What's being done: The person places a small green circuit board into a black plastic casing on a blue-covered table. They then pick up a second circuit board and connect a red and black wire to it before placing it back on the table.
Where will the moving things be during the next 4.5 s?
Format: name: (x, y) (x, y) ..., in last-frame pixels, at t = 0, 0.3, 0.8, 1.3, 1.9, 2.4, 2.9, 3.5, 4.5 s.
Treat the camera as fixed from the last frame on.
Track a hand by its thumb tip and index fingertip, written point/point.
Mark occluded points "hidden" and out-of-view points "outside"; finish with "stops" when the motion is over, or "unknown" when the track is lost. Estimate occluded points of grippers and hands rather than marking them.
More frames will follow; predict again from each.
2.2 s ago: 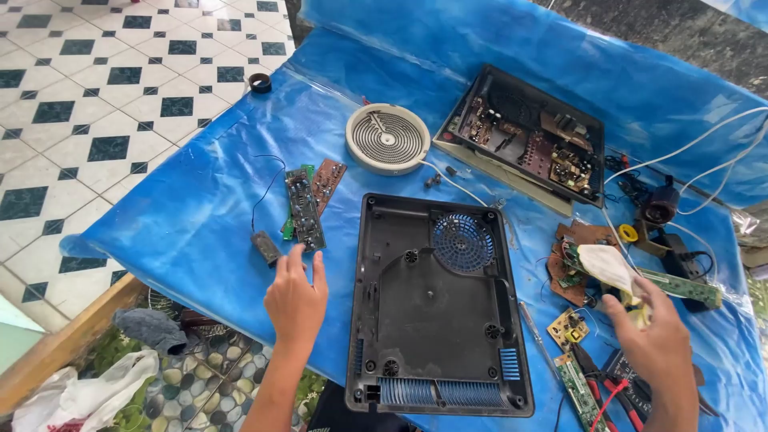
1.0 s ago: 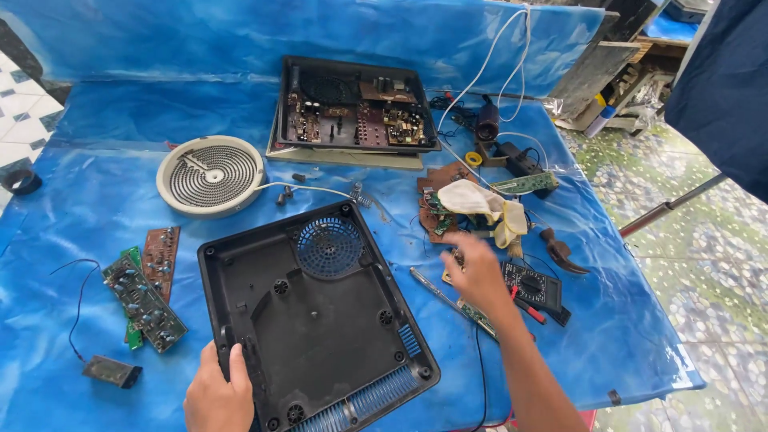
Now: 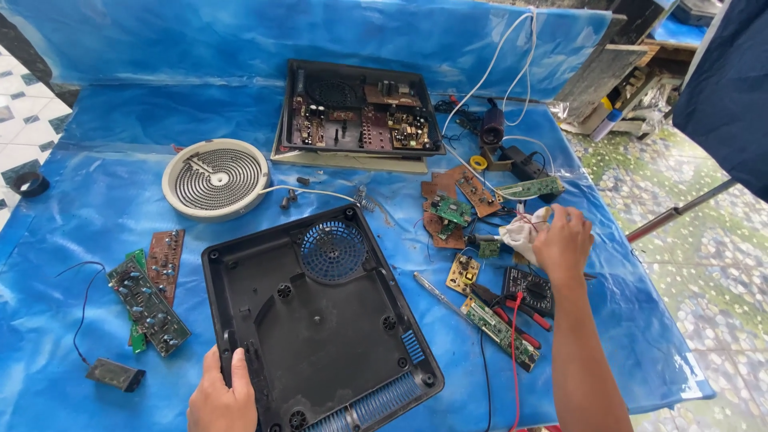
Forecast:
black plastic casing: (318, 325) (320, 325) (320, 327) (321, 330) (314, 332) (315, 332) (336, 342) (338, 344) (343, 341)
green circuit board with ports: (451, 210) (452, 211) (459, 196) (410, 291) (362, 351) (391, 327) (422, 297) (548, 392) (470, 299)
left hand: (237, 350)/(227, 345) (239, 350)/(226, 345) (238, 351)/(233, 347) (237, 352)/(236, 345) (221, 367)/(220, 355) (240, 400)/(244, 373) (286, 424)/outside (176, 288)/(173, 281) outside
right hand: (546, 228)/(553, 209) (455, 228)/(465, 199) (472, 219)/(471, 203) (446, 292)/(432, 282) (395, 355)/(381, 344) (424, 327)/(418, 319) (450, 296)/(445, 289) (534, 355)/(537, 369) (428, 264)/(434, 271)

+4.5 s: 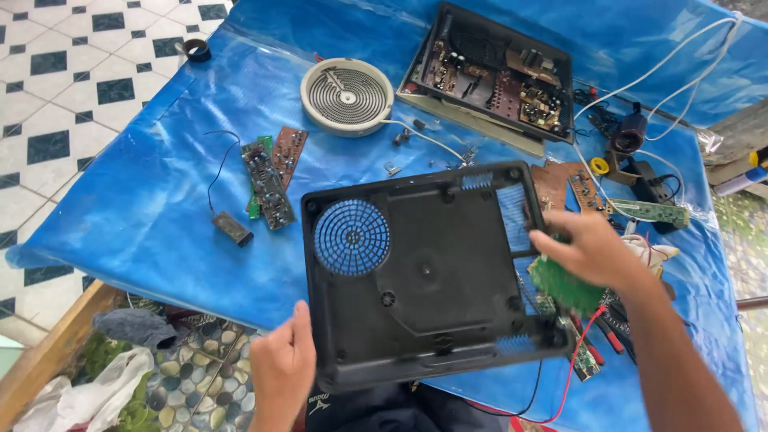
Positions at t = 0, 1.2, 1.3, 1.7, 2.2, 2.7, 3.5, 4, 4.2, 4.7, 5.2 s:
black plastic casing: (430, 274) (405, 290) (407, 289) (414, 285) stops
green circuit board with ports: (564, 284) (441, 212) (452, 212) (469, 212) (448, 224) (433, 358) (427, 375) stops
left hand: (302, 310)/(297, 354) (305, 337)/(303, 319) (307, 330)/(307, 317) (321, 312)/(320, 296) (329, 319)/(320, 283) (349, 331)/(343, 298) (376, 372)/(378, 346) (411, 423)/(409, 373) (398, 403)/(407, 373) stops
right hand: (533, 237)/(533, 246) (407, 192)/(402, 177) (416, 191)/(412, 176) (433, 192)/(429, 175) (433, 220)/(438, 217) (438, 385)/(435, 373) (438, 416)/(422, 393) (436, 425)/(419, 399) (428, 430)/(419, 394) (430, 422)/(424, 397) (458, 391)/(461, 356)

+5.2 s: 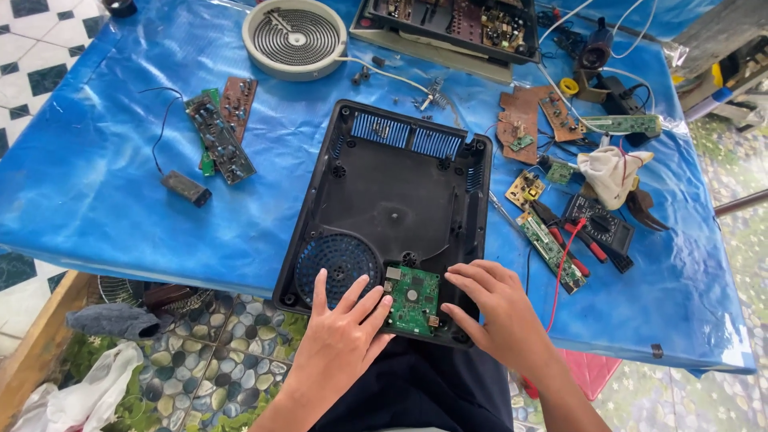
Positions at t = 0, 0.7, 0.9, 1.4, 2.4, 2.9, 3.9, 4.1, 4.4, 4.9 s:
green circuit board with ports: (412, 300) (410, 296) (410, 294) (411, 292) (403, 278) stops
left hand: (390, 334)/(391, 300) (390, 333)/(390, 296) (390, 333)/(390, 296) (390, 332)/(390, 295) (358, 315)/(370, 294) (356, 316)/(369, 299) (360, 313)/(365, 297) (359, 313)/(366, 298) (359, 314)/(368, 297) (361, 318)/(367, 291)
right hand: (444, 310)/(444, 275) (439, 280)/(435, 276) (441, 278)/(436, 275) (435, 280)/(431, 267) (388, 335)/(379, 300) (388, 303)/(387, 293) (380, 306)/(385, 292) (379, 306)/(383, 293) (378, 306)/(385, 294) (378, 305)/(392, 301)

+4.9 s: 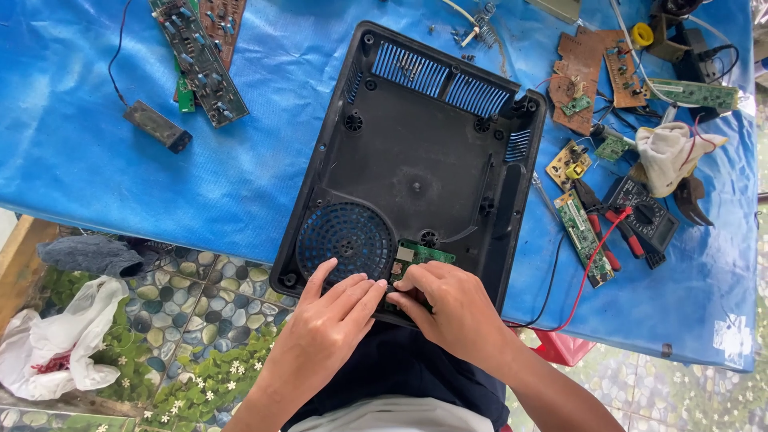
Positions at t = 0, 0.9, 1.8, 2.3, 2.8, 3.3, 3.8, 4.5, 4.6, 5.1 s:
left hand: (372, 312)/(382, 285) (360, 308)/(390, 303) (370, 311)/(383, 311) (378, 310)/(385, 309) (377, 310)/(384, 310) (376, 308)/(384, 307) (377, 311)/(386, 307) (346, 311)/(352, 297) stops
right hand: (391, 297)/(408, 295) (440, 294)/(433, 267) (449, 290)/(455, 259) (445, 290)/(454, 259) (467, 298)/(470, 258) (462, 285)/(465, 254) (450, 283)/(452, 266) (402, 322)/(396, 304) stops

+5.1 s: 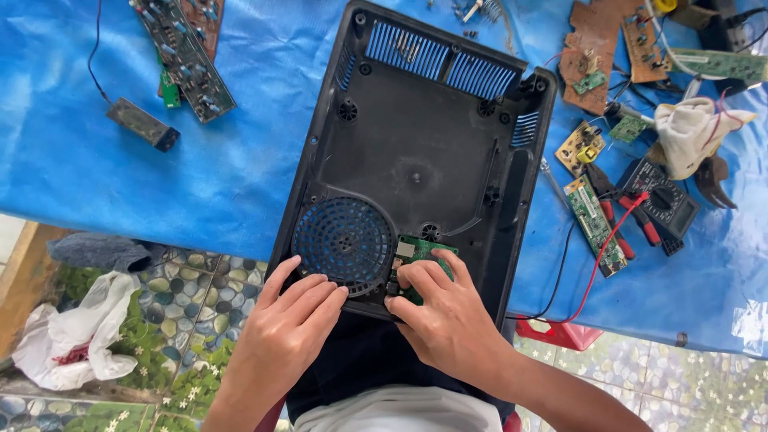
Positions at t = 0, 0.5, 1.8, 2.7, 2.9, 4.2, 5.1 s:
left hand: (340, 308)/(345, 294) (341, 328)/(331, 300) (292, 245)/(304, 220) (301, 247)/(311, 220) (303, 248)/(311, 220) (301, 249)/(311, 224) (298, 249)/(306, 217)
right hand: (402, 314)/(395, 304) (437, 335)/(451, 261) (413, 323)/(431, 243) (415, 278)/(427, 237) (415, 278)/(425, 235) (405, 249)/(403, 246) (420, 307)/(420, 266)

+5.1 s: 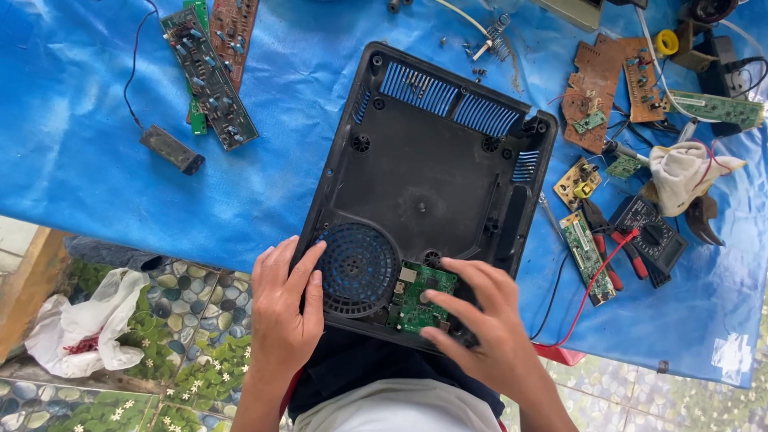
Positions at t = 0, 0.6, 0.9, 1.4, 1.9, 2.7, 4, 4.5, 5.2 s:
black plastic casing: (420, 206) (424, 208) (424, 208) (428, 208) (414, 188) (405, 161) stops
tiny green circuit board: (589, 122) (589, 122) (589, 122) (589, 122) (589, 122) (589, 122) (623, 111) (711, 124) (735, 126)
large brown circuit board: (590, 94) (590, 94) (590, 94) (590, 94) (590, 94) (590, 94) (590, 94) (626, 94) (636, 86)
left hand: (314, 274)/(323, 246) (311, 273)/(297, 233) (311, 273)/(299, 233) (304, 273)/(296, 229) (278, 260)/(267, 224) (294, 244)/(282, 217) (297, 246)/(294, 222) stops
right hand: (422, 331)/(424, 295) (443, 355)/(443, 317) (442, 355)/(444, 317) (445, 358)/(453, 356) (446, 337)/(459, 335) (487, 307)/(494, 295) (597, 127)/(639, 94) (704, 146)/(727, 94) (712, 147)/outside

